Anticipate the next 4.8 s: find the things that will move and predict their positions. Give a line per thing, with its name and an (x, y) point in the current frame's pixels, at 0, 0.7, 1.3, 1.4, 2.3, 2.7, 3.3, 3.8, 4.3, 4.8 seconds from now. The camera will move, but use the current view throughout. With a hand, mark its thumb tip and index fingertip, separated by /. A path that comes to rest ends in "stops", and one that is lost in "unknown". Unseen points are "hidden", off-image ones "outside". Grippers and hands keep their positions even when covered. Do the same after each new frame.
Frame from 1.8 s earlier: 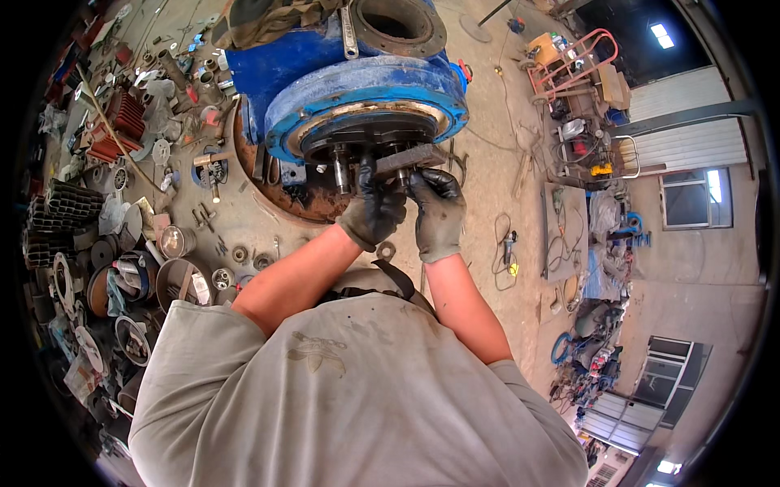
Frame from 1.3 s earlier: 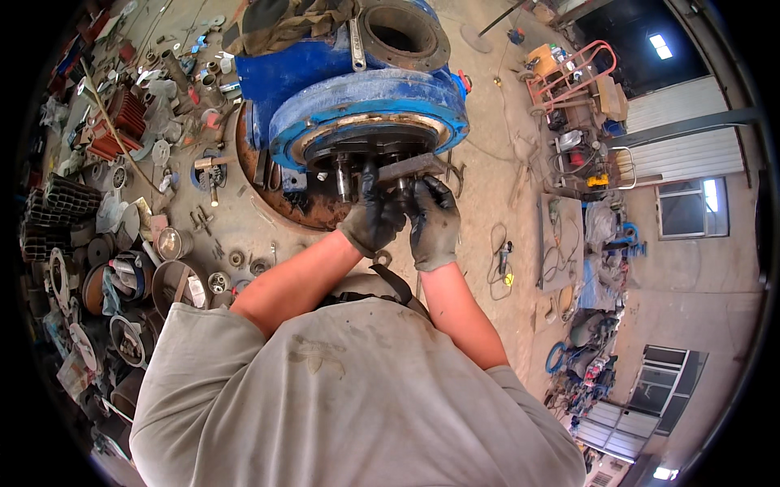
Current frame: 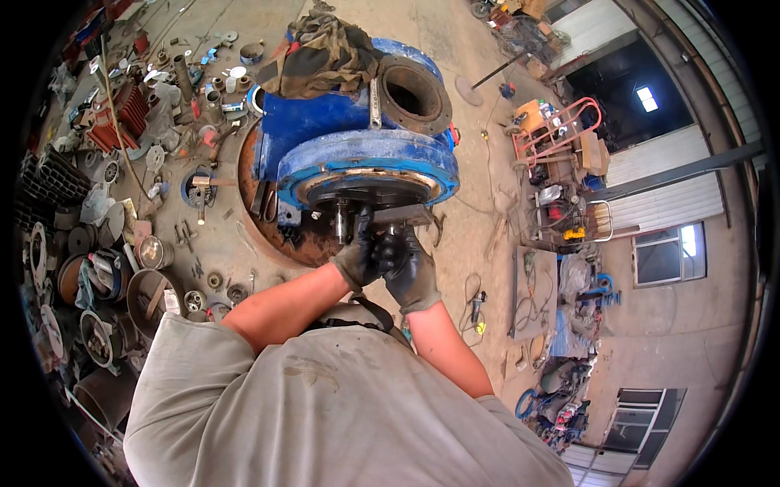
left hand: (367, 202)/(389, 233) (365, 204)/(389, 232) (367, 202)/(399, 231) (362, 205)/(399, 221) (389, 282)/(407, 293) (356, 296)/(363, 291) (290, 303)/(298, 292) (247, 252)/(257, 243) (267, 245)/(272, 238) (327, 250)/(335, 249)
right hand: (410, 231)/(392, 230) (405, 229)/(393, 228) (408, 235)/(382, 245) (398, 277)/(414, 284) (425, 341)/(426, 329) (377, 326)/(377, 308) (373, 250)/(367, 244) (386, 234)/(386, 227) (393, 244)/(392, 238) (373, 251)/(379, 248)

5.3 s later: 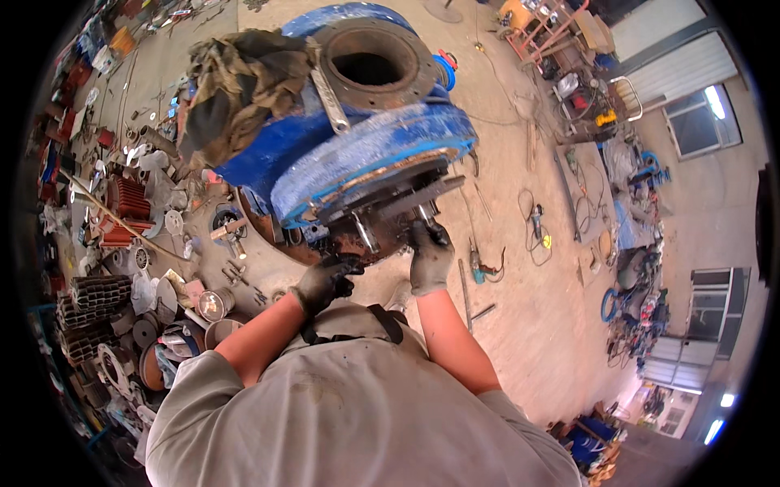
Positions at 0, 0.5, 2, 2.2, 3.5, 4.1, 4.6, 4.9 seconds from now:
left hand: (350, 268)/(358, 261) (350, 268)/(358, 262) (387, 267)/(374, 234) (375, 272)/(363, 243) (353, 264)/(352, 242) (353, 264)/(352, 245) (349, 269)/(348, 243) (345, 267)/(344, 240)
right hand: (418, 225)/(419, 219) (421, 225)/(414, 224) (412, 233)/(404, 225) (409, 241)/(410, 226) (416, 227)/(410, 216) (417, 225)/(408, 215) (417, 225)/(408, 215) (418, 218)/(409, 211)

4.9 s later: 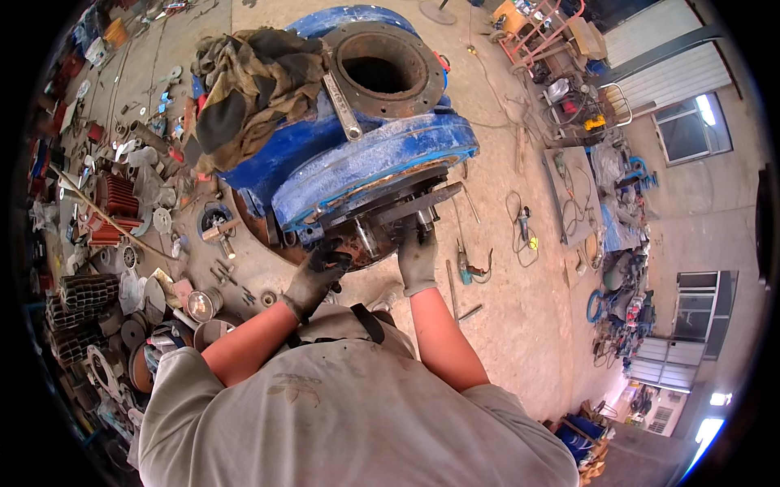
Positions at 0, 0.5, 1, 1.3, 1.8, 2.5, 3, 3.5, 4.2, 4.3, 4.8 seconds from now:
left hand: (341, 270)/(340, 243) (341, 268)/(340, 246) (344, 271)/(344, 245) (345, 267)/(344, 247) (342, 267)/(342, 245) (338, 263)/(338, 243) (391, 254)/(405, 227) (379, 227)/(410, 217) (389, 224)/(409, 222) (391, 224)/(410, 222) (392, 229)/(412, 216)
right hand: (414, 222)/(404, 214) (414, 223)/(400, 217) (414, 222)/(404, 215) (418, 221)/(405, 216) (431, 222)/(442, 218) (439, 216)/(424, 226) (448, 213)/(432, 225) (443, 217)/(434, 230) (454, 214)/(433, 227) (455, 214)/(433, 226) (454, 210)/(431, 219)

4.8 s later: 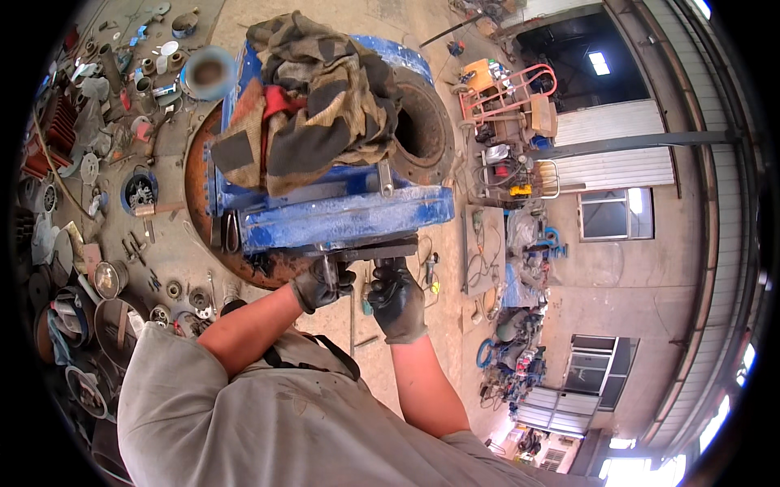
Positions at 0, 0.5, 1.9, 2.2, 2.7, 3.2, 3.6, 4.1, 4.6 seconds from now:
square steel puller plate with round hub: (377, 252) (377, 252) (377, 252) (378, 246) (386, 267) (387, 273) (384, 270) (382, 288) (399, 312)
left hand: (338, 260)/(357, 251) (337, 255)/(356, 252) (333, 249)/(361, 249) (324, 247)/(354, 245) (319, 240)/(343, 236) (321, 248)/(349, 233) (314, 247)/(343, 232) (319, 261)/(346, 253) (318, 289)/(348, 284)
right hand: (407, 257)/(383, 261) (407, 257)/(384, 261) (401, 254)/(379, 259) (426, 256)/(432, 244) (405, 228)/(401, 217) (409, 234)/(402, 226) (411, 232)/(402, 219) (403, 244)/(398, 238) (422, 275)/(413, 281)

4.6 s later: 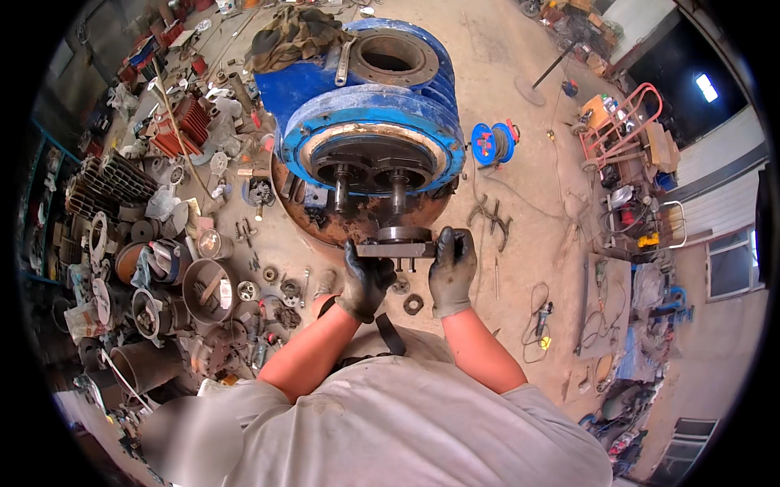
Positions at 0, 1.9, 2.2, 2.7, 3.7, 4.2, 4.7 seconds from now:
square steel puller plate with round hub: (396, 248) (360, 233) (364, 231) (360, 227) (365, 235) stops
left hand: (349, 237)/(380, 241) (335, 234)/(332, 233) (349, 239)/(346, 232) (353, 236)/(339, 236) (346, 236)/(343, 231) (346, 240)/(349, 226) (348, 240)/(352, 231)
right hand: (446, 229)/(441, 242) (380, 245)/(385, 237) (368, 222)/(379, 205) (370, 220)/(375, 212) (368, 221)/(377, 210) (370, 217)/(381, 202) (379, 227)/(393, 210)

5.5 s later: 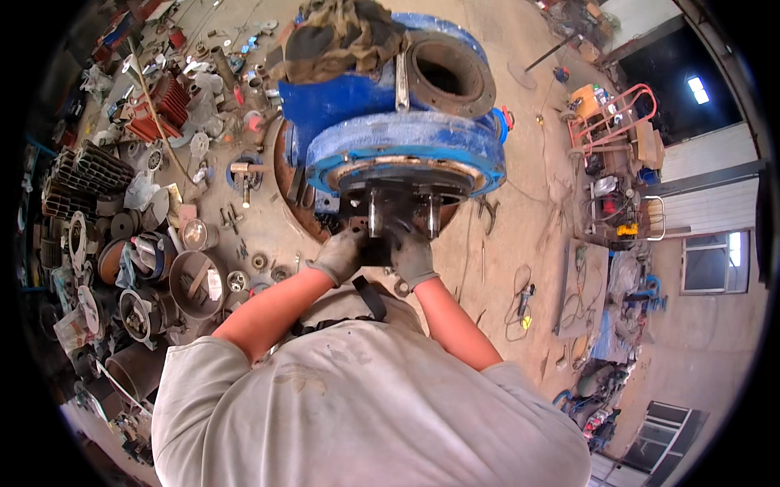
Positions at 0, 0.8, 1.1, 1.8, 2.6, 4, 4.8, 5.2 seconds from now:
square steel puller plate with round hub: (379, 243) (376, 239) (373, 236) (356, 240) (361, 233) (372, 241) stops
left hand: (361, 251)/(371, 239) (362, 255)/(363, 244) (358, 250)/(358, 241) (339, 255)/(345, 252) (347, 248)/(345, 243) (360, 245)/(355, 238) (364, 247)/(366, 235) (363, 252)/(365, 234)
right hand: (392, 239)/(387, 223) (455, 230)/(459, 224) (491, 177)/(483, 180) (495, 159)/(482, 151) (472, 228)/(476, 215) (377, 227)/(387, 213) (383, 226)/(396, 210) (384, 225)/(396, 210)

